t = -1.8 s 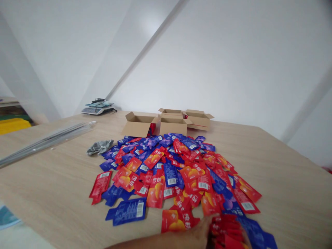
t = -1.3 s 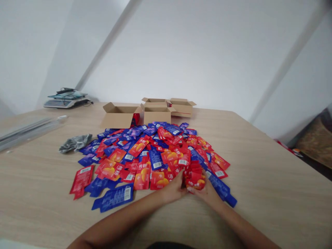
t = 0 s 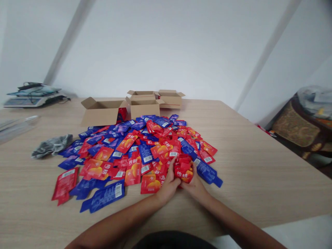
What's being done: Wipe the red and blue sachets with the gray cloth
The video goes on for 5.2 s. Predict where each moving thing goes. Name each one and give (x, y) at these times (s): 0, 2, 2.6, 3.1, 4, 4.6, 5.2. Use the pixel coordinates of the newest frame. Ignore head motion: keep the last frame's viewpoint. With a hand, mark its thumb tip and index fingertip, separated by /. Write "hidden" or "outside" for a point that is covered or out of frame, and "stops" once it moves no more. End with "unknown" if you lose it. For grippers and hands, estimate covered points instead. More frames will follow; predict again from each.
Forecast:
red sachet with orange fruit print: (151, 183) (164, 163) hidden hidden hidden hidden hidden
left hand: (180, 182)/(177, 158) (169, 159)/(170, 156) (176, 157)/(179, 158) (175, 161)/(179, 159) (191, 193)/(176, 159) (189, 181)/(178, 160) (189, 183)/(178, 160)

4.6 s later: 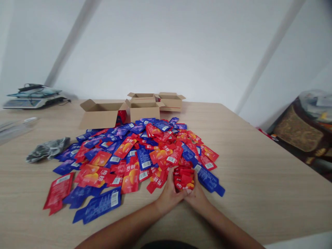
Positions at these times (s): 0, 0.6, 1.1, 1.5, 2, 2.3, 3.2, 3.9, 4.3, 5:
stack of red sachets: (184, 178) (183, 178) (183, 178) (181, 178) (180, 178) (179, 178) (178, 182) (181, 178) (177, 179) (188, 157)
left hand: (189, 190)/(178, 166) (189, 192)/(178, 166) (188, 188)/(179, 166) (185, 182)/(175, 166) (185, 180)/(175, 164) (186, 184)/(179, 167) (182, 187)/(175, 165) (187, 194)/(180, 166) (183, 181)/(177, 164) unknown
right hand: (178, 190)/(185, 168) (178, 190)/(183, 170) (178, 188)/(185, 169) (177, 188)/(182, 169) (175, 188)/(180, 169) (174, 190)/(180, 170) (173, 200)/(181, 169) (177, 190)/(180, 170) (173, 195)/(180, 166) (187, 161)/(184, 152)

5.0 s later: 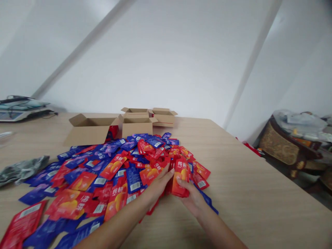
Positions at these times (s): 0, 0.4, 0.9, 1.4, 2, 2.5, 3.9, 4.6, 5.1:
stack of red sachets: (180, 177) (181, 176) (186, 177) (188, 179) (185, 179) (194, 172) (178, 183) (180, 182) (181, 180)
red sachet with orange fruit print: (150, 174) (150, 174) (150, 174) (150, 174) (150, 174) (158, 171) hidden hidden hidden
right hand: (179, 181)/(176, 171) (187, 179)/(180, 172) (193, 184)/(184, 172) (193, 186)/(186, 171) (188, 187)/(183, 175) (194, 180)/(193, 170) (175, 200)/(173, 182) (176, 198)/(175, 180) (176, 199)/(175, 178)

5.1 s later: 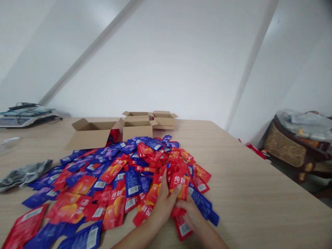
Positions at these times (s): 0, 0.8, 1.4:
left hand: (178, 184)/(168, 172) (176, 178)/(171, 167) (179, 179)/(174, 167)
right hand: (173, 203)/(173, 181) (181, 189)/(178, 180) (182, 187)/(180, 181)

